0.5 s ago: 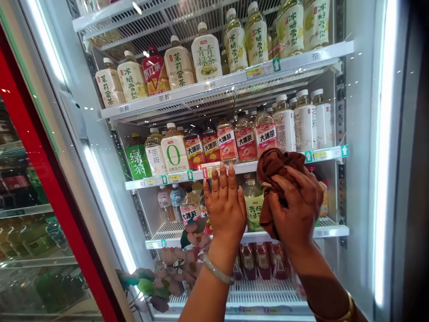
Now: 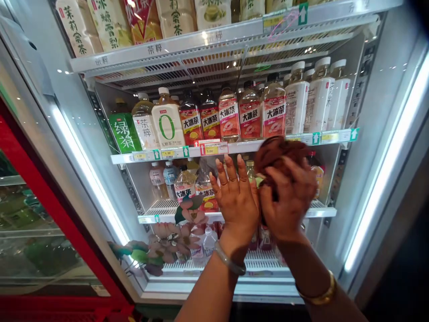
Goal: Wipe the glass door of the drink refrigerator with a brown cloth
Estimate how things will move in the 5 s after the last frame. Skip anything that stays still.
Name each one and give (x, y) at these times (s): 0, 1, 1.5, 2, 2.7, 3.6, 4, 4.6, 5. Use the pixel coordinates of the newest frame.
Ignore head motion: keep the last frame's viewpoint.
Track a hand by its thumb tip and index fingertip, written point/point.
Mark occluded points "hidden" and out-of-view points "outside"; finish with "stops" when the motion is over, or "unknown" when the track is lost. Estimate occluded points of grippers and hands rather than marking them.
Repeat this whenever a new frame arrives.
brown cloth: (279, 163) (290, 177) (308, 187) (335, 186) (296, 180) (288, 179) (274, 172) (261, 190) (244, 184)
left hand: (246, 180)/(237, 157) (269, 195)/(269, 169) (283, 199)/(284, 174) (291, 203)/(297, 178) (293, 209)/(291, 180) (269, 199)/(269, 170) (251, 194)/(252, 166) (240, 194)/(243, 165) (230, 193)/(226, 165)
right hand: (267, 184)/(269, 171) (285, 200)/(283, 191) (297, 206)/(296, 197) (324, 201)/(328, 190) (301, 214)/(290, 196) (286, 196)/(285, 181) (275, 185)/(273, 170) (263, 200)/(256, 191) (244, 200)/(233, 188)

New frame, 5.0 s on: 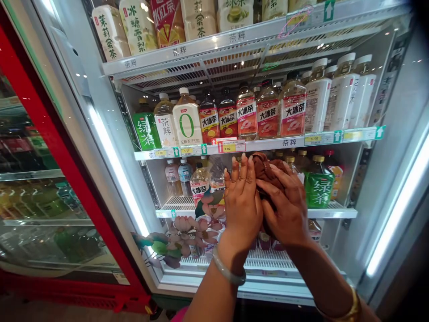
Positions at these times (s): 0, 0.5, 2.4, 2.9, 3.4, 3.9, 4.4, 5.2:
brown cloth: (267, 179) (253, 189) (236, 149) (189, 91) (130, 19) outside outside outside
left hand: (252, 188)/(252, 159) (237, 188)/(236, 160) (217, 147)/(217, 117) unknown
right hand: (266, 195)/(257, 182) (253, 202)/(245, 191) (238, 159)/(223, 139) unknown

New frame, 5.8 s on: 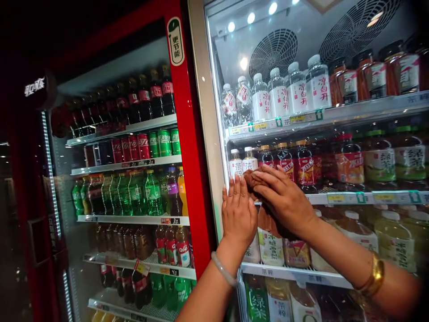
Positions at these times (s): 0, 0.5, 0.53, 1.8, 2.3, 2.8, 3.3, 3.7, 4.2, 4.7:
brown cloth: (260, 190) (254, 171) (254, 175) (254, 161) (291, 149) (339, 131) (356, 141) (368, 138) (347, 143) (362, 134)
left hand: (248, 201)/(242, 178) (237, 175)/(234, 152) (237, 174)/(233, 151) (244, 159)/(242, 138) (270, 150)/(266, 126) (288, 148)/(286, 121) (312, 142)/(314, 116) (314, 142)/(312, 117) (315, 142)/(313, 117) (342, 129)/(336, 104)
right hand: (262, 199)/(250, 192) (253, 172)/(244, 164) (252, 173)/(243, 166) (256, 158)/(246, 151) (287, 147)/(276, 139) (328, 136)/(314, 127) (344, 141)/(333, 128) (351, 136)/(340, 124) (348, 136)/(334, 127) (357, 129)/(349, 122)

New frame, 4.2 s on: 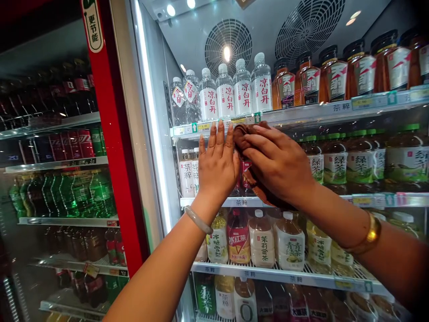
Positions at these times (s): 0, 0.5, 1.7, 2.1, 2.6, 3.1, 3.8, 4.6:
brown cloth: (253, 157) (269, 148) (333, 144) (357, 152) (392, 136) outside outside outside
left hand: (235, 152)/(233, 127) (256, 141)/(252, 115) (321, 142)/(312, 114) (333, 142)/(325, 114) (363, 137)/(354, 108) (384, 134)/(379, 101) (404, 138)/(400, 105) outside
right hand: (254, 151)/(244, 140) (264, 143)/(260, 134) (330, 138)/(320, 126) (353, 149)/(344, 137) (385, 133)/(375, 121) (417, 128)/(419, 96) (424, 146)/(425, 121) outside

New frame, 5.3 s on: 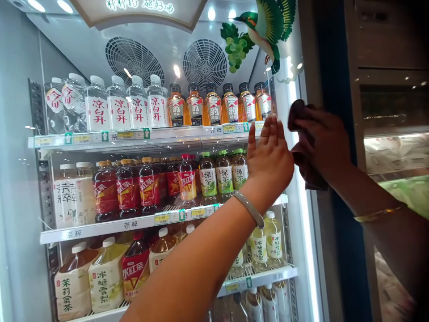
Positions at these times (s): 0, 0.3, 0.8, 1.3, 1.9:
brown cloth: (294, 166) (302, 162) (297, 175) (301, 185) (286, 204)
left hand: (282, 150)/(279, 124) (291, 155)/(288, 131) (286, 181)/(280, 155) (280, 193)/(278, 167) (276, 195)/(272, 169)

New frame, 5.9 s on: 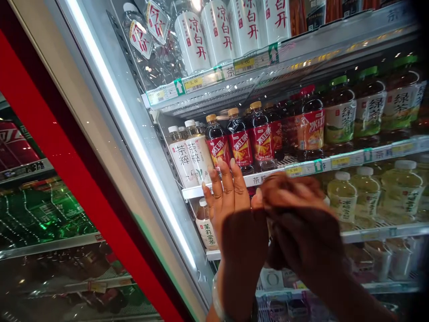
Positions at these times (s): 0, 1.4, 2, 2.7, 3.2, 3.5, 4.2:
brown cloth: (283, 204) (219, 219) (225, 216) (225, 262) (220, 269) (249, 265) (242, 288)
left hand: (245, 192)/(230, 161) (203, 213)/(186, 188) (202, 229)/(193, 205) (203, 258)/(201, 243) (207, 267)/(203, 251) (201, 271)/(197, 257) (230, 287)/(230, 263)
right hand: (279, 215)/(275, 206) (218, 234)/(213, 227) (227, 237)/(217, 235) (227, 279)/(219, 276) (222, 287)/(213, 290) (245, 269)/(237, 269) (249, 299)/(240, 301)

